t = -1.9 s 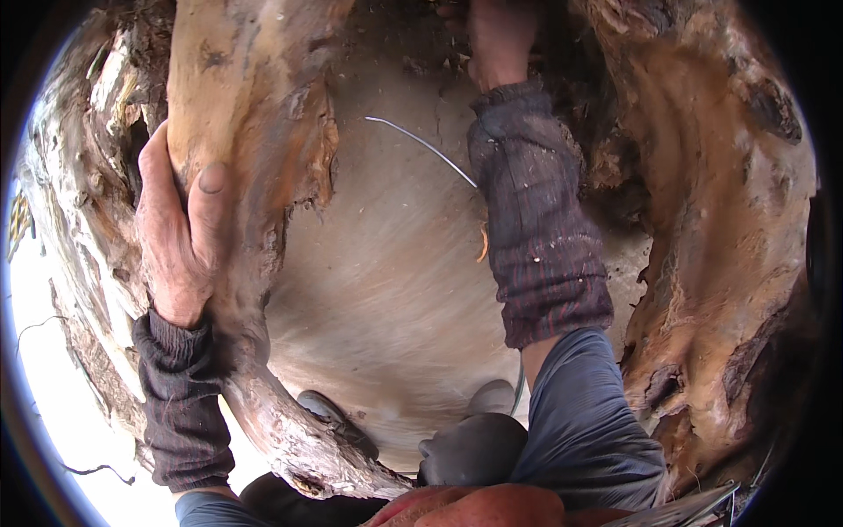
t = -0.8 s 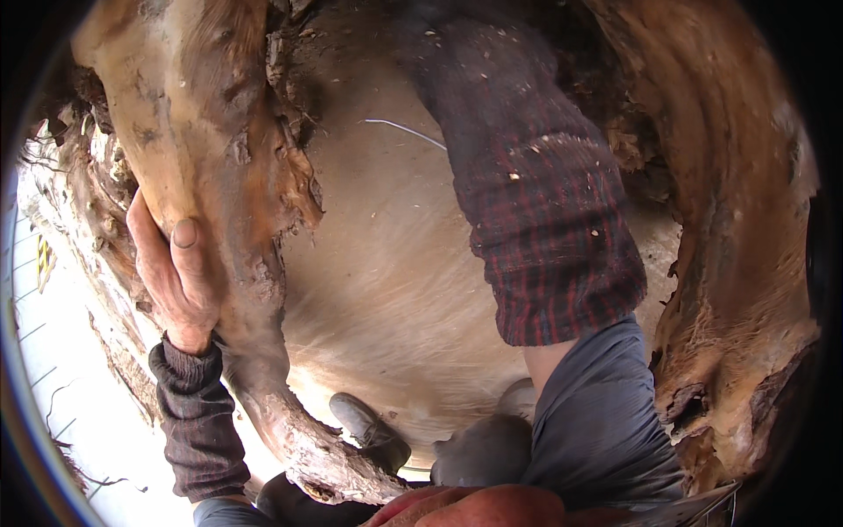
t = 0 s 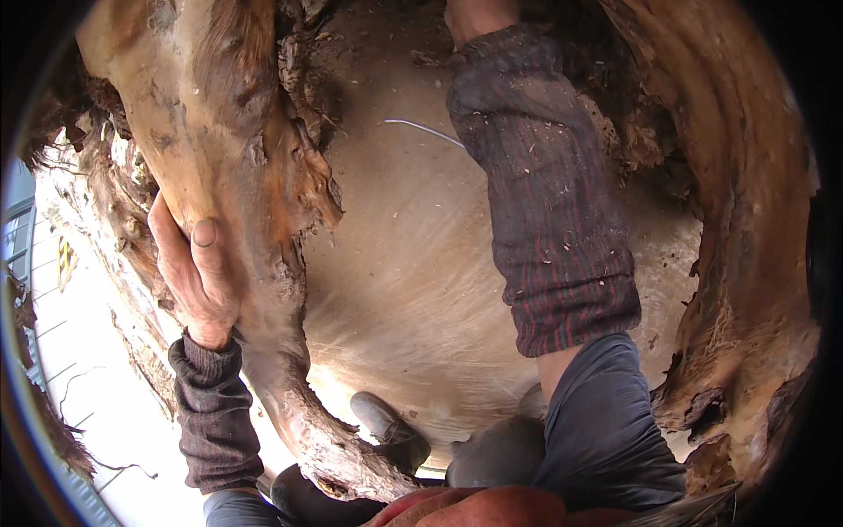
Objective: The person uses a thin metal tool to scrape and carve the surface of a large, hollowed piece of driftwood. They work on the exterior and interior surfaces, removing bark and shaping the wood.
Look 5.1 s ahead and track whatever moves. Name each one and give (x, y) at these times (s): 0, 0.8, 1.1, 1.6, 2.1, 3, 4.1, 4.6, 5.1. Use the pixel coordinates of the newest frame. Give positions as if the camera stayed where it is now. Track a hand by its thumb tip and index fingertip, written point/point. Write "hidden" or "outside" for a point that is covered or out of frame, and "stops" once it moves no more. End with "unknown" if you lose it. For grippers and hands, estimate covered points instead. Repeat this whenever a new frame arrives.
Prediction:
short rough wooden stick: hidden (427, 81) (428, 102) (438, 65) (429, 0) hidden hidden (382, 71) (397, 96)
right hand: outside (440, 110)/(467, 98) (453, 138)/(479, 101) (449, 110)/(479, 89) outside (392, 30)/(411, 8) (416, 4)/outside (416, 107)/(444, 85) outside

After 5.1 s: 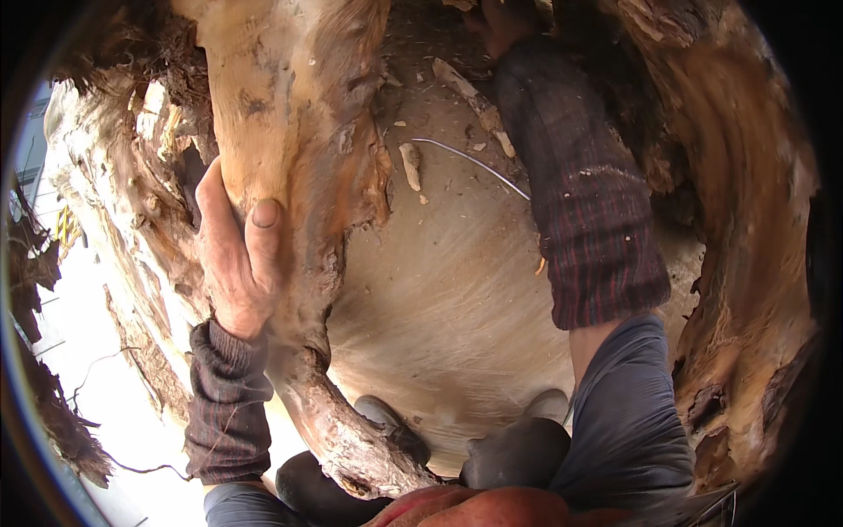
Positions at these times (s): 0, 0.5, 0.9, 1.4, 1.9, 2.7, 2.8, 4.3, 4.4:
short rough wooden stick: (476, 104) (476, 104) (476, 104) (480, 77) (528, 91) (537, 74) (550, 77) (437, 86) (431, 83)
left hand: (268, 204)/(228, 149) (265, 210)/(226, 155) (264, 206)/(227, 153) (263, 206)/(229, 153) (259, 199)/(234, 149) (255, 202)/(220, 150) (250, 207)/(217, 156) (228, 209)/(220, 164) (227, 211)/(220, 164)
right hand: outside outside (473, 34)/(484, 15) (491, 114)/(517, 100) (523, 117)/(544, 105) (484, 65)/(489, 62) (487, 69)/(495, 62) (397, 139)/(426, 93) (390, 133)/(422, 84)

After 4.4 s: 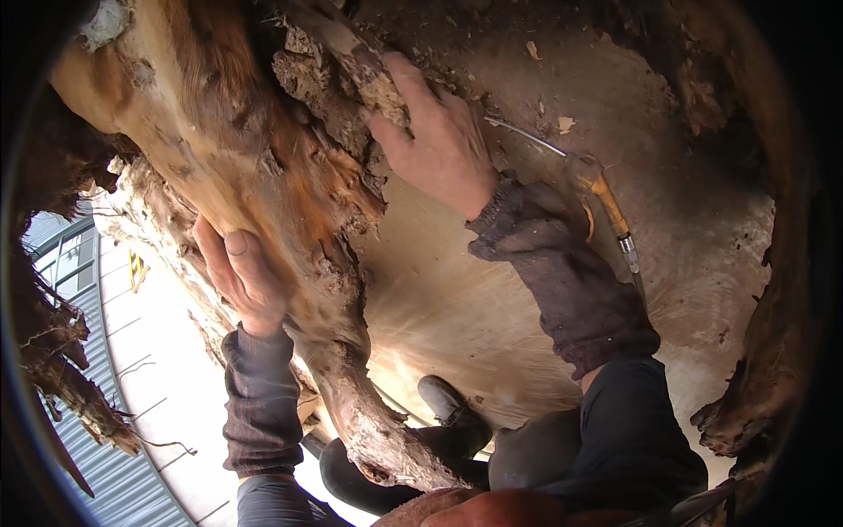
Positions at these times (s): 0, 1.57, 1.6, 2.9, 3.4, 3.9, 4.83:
short rough wooden stick: (361, 63) (309, 32) (311, 37) (378, 249) outside outside hidden
left hand: (223, 236)/(220, 193) (235, 232)/(219, 188) (235, 233)/(218, 189) (247, 210)/(226, 172) (316, 249)/(239, 221) (360, 526)/(381, 502) (210, 361)/(216, 349)
right hand: (377, 117)/(396, 58) (336, 48)/(343, 37) (332, 64)/(338, 55) (474, 177)/(465, 147) (522, 254)/(545, 189) (422, 479)/(376, 464) (622, 261)/(651, 239)

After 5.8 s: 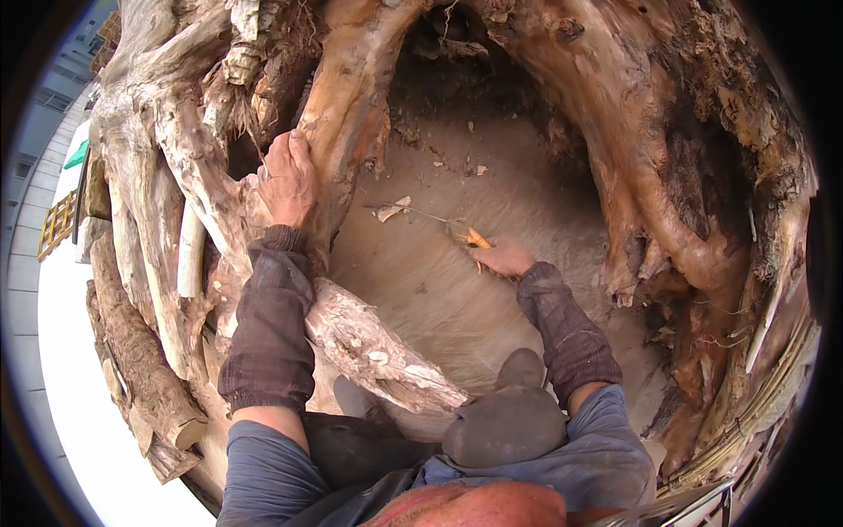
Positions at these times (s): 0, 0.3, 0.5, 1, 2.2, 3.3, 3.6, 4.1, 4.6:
air blow gun with orange handle and thin metal nozzle: (460, 229) (491, 200) (524, 184) (539, 158) (514, 117) (500, 99) (521, 81) (540, 51) (513, 75)
left hand: (296, 134)/(295, 139) (297, 128)/(297, 146) (299, 128)/(300, 144) (300, 127)/(299, 143) (291, 132)/(288, 125) (308, 131)/(304, 127) (319, 128)/(315, 129) (324, 130)/(319, 125) (317, 135)/(310, 124)
right hand: (472, 254)/(479, 262) (490, 230)/(483, 229) (511, 203)/(505, 211) (522, 171)/(522, 187) (495, 130)/(510, 145) (481, 119)/(510, 134) (484, 97)/(517, 117) (513, 78)/(539, 80) (474, 89)/(490, 102)

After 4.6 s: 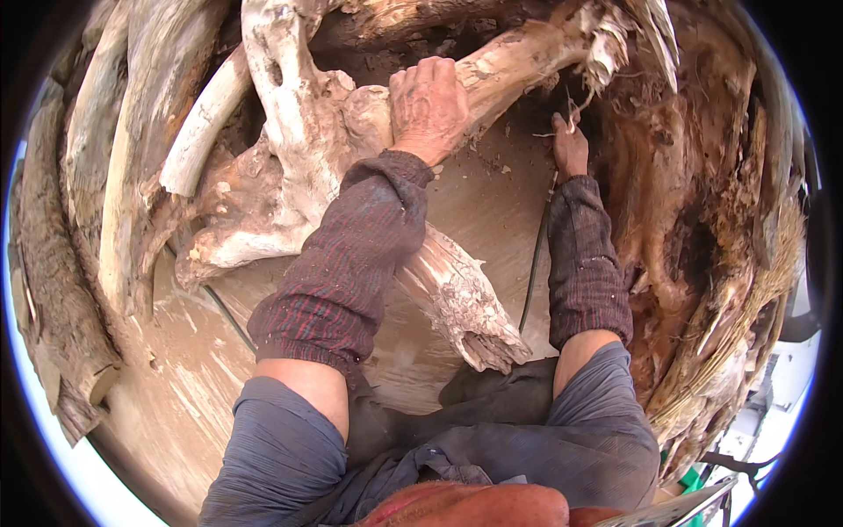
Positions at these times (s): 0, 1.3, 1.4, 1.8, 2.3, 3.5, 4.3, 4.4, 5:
air blow gun with orange handle and thin metal nozzle: (573, 116) (534, 115) (538, 113) (543, 105) (537, 102) hidden hidden hidden hidden
left hand: (452, 81)/(448, 67) (420, 43)/(380, 67) (421, 45)/(382, 68) (419, 46)/(395, 66) (423, 46)/(400, 67) (427, 39)/(398, 56) (430, 41)/(406, 60) (429, 40)/(405, 61) (439, 45)/(406, 58)
right hand: (553, 114)/(551, 127) (528, 118)/(523, 131) (531, 116)/(525, 127) (536, 108)/(530, 119) (530, 106)/(524, 116) (547, 109)/(538, 121) (554, 111)/(545, 124) (557, 111)/(548, 124) (561, 116)/(560, 126)

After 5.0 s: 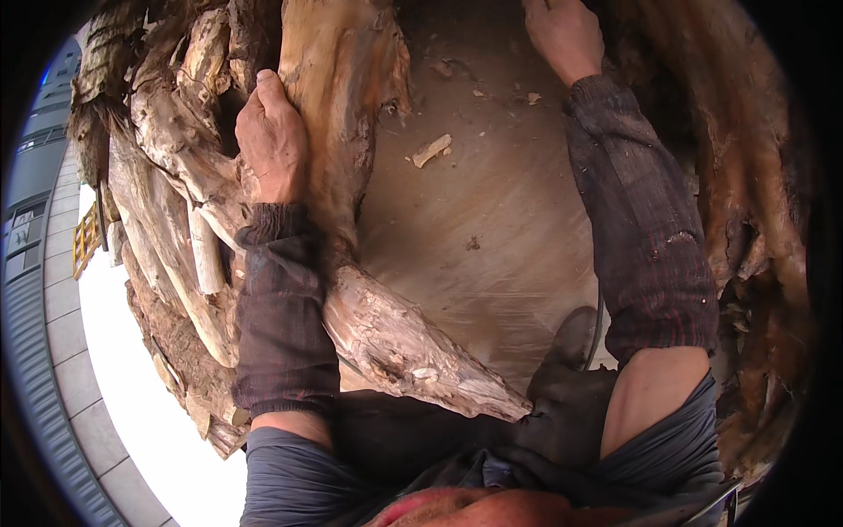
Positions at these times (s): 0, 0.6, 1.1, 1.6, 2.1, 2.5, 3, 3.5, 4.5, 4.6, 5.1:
air blow gun with orange handle and thin metal nozzle: hidden hidden outside outside outside (551, 13) (554, 5) (553, 13) outside outside (537, 6)
left hand: (263, 73)/(281, 90) (270, 67)/(291, 86) (274, 68)/(293, 87) (285, 65)/(303, 81) (287, 65)/(308, 84) (293, 65)/(313, 84) (301, 64)/(317, 83) (302, 62)/(317, 80) (307, 65)/(317, 83) stops
right hand: outside/(550, 7) outside outside outside outside outside outside outside outside outside outside

